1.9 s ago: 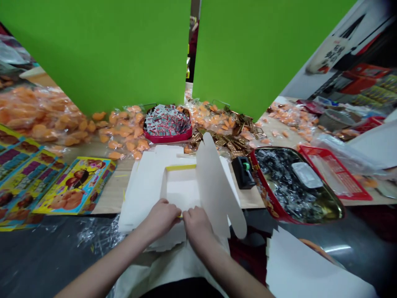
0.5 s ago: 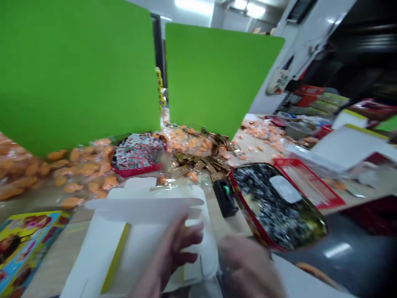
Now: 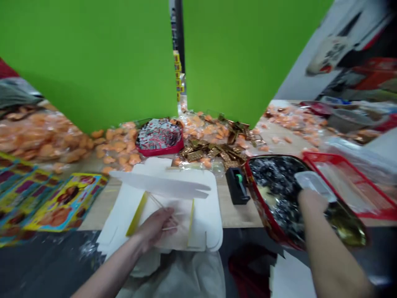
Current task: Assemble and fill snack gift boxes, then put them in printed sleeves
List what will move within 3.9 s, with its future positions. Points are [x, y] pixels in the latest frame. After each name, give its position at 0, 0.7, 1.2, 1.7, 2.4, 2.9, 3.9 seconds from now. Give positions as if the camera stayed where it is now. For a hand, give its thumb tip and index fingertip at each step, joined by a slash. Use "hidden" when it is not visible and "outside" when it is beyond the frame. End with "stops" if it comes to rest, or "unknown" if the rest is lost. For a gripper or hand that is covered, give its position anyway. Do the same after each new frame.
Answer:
yellow printed snack box with white inside: [164, 214] [162, 216] [161, 210] [164, 213] [165, 215] [151, 198] [164, 215]
wrapped wooden skewers: [163, 209] [165, 218] [168, 227] [172, 237] stops
small foil tray: [315, 185] [311, 178] [160, 226] [152, 216] [152, 219] [139, 196] [152, 218]
gold foil packet: hidden hidden hidden hidden hidden [234, 149] [155, 216]
left hand: [175, 209]/[174, 217] [170, 248]/[173, 222] [145, 245]/[150, 246] [141, 247]/[159, 225] [149, 260]/[158, 232] [164, 232]/[171, 201] [144, 245]/[156, 217]
right hand: [303, 188]/[300, 192] [298, 201]/[295, 204] [231, 201]/[227, 198] [278, 188]/[279, 185] [227, 162]/[224, 160] [226, 144]/[229, 139] [194, 223]/[191, 208]

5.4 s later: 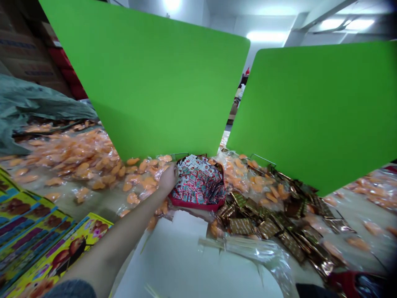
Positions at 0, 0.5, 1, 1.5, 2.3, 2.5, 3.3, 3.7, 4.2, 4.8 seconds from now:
wrapped orange candy: hidden hidden hidden hidden [116, 204] outside outside outside hidden hidden
red and white sachet: hidden [188, 166] outside outside outside outside outside outside hidden hidden
left hand: [182, 173]/[180, 169] [191, 169]/[188, 167] outside outside [109, 215]/[121, 206] outside outside outside/[158, 270] outside outside

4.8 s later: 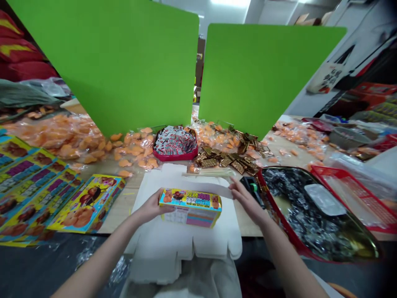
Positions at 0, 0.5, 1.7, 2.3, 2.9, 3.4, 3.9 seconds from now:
yellow printed snack box with white inside: [190, 207] [191, 204] [196, 205] [203, 206] [203, 210] [202, 210] [196, 208]
left hand: [174, 206]/[172, 193] [176, 204]/[171, 193] [171, 210]/[174, 188] [187, 219]/[199, 200] [184, 218]/[199, 206] [187, 216]/[195, 205] [183, 219]/[194, 215]
right hand: [226, 192]/[221, 183] [218, 185]/[220, 190] [218, 212]/[219, 197] [221, 212]/[216, 198] [264, 197]/[263, 203] [262, 211]/[260, 217] [206, 217]/[212, 199]

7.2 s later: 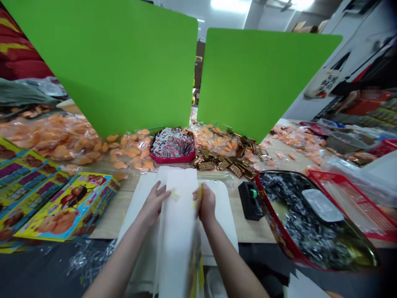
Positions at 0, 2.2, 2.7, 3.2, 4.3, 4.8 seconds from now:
yellow printed snack box with white inside: [180, 228] [196, 232] [194, 229] [195, 223] [181, 215] [180, 216]
left hand: [170, 190]/[172, 183] [171, 252]/[180, 242] [172, 272]/[181, 254] [178, 253]/[182, 247] [186, 260]/[200, 240] unknown
right hand: [200, 184]/[193, 190] outside/[217, 296] [217, 257]/[210, 254] [206, 267]/[205, 268] [228, 170]/[226, 170] [225, 175]/[227, 175]

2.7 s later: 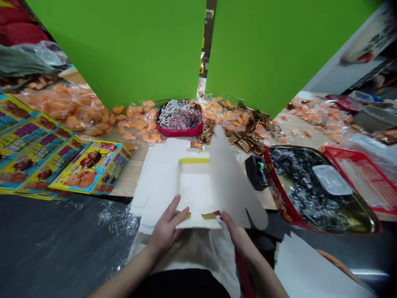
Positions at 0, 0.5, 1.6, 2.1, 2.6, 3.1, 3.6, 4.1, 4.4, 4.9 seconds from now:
yellow printed snack box with white inside: [202, 190] [203, 186] [190, 181] [188, 181] [187, 181] [185, 184] [181, 185] [204, 181] stops
wrapped wooden skewers: hidden hidden hidden hidden [185, 181] [189, 189] [187, 188] [202, 200] stops
small foil tray: [332, 180] [332, 180] [332, 180] [332, 180] [332, 180] [332, 180] [338, 177] [323, 177] [341, 167] [185, 185]
small foil tray: hidden hidden hidden hidden hidden hidden hidden [318, 196] [322, 206] [322, 206]
left hand: [182, 222]/[190, 209] [187, 208]/[190, 205] [194, 215]/[206, 202] unknown
right hand: [222, 213]/[215, 212] [212, 220]/[211, 221] [237, 142]/[236, 142] [233, 148]/[236, 148] [210, 203]/[201, 190] [247, 189]/[244, 185] [334, 187]/[329, 188] [331, 192]/[330, 195] [358, 199]/[346, 194] [286, 185]/[285, 190]

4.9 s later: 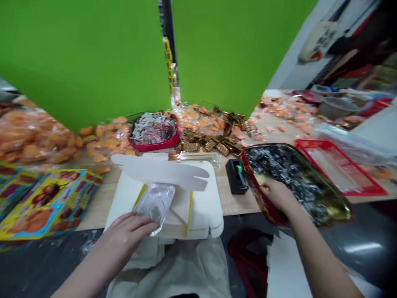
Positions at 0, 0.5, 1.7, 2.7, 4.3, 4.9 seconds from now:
yellow printed snack box with white inside: [164, 203] [163, 203] [151, 190] [166, 205] [165, 211] [163, 202]
small foil tray: [154, 207] [151, 206] [140, 193] [152, 205] [153, 213] [156, 209]
wrapped black disc: hidden [218, 215] hidden [171, 209] stops
gold foil packet: hidden hidden [173, 204] [152, 204] [149, 205] [149, 205]
red and white sachet: hidden hidden hidden hidden [58, 156] [159, 212]
left hand: [146, 231]/[160, 226] [154, 238]/[157, 216] [165, 208]/[163, 182] [154, 224]/[159, 205] [58, 149]/[59, 142] [150, 234]/[156, 212]
right hand: [261, 185]/[262, 189] [224, 201]/[221, 203] [202, 166]/[195, 161] unknown

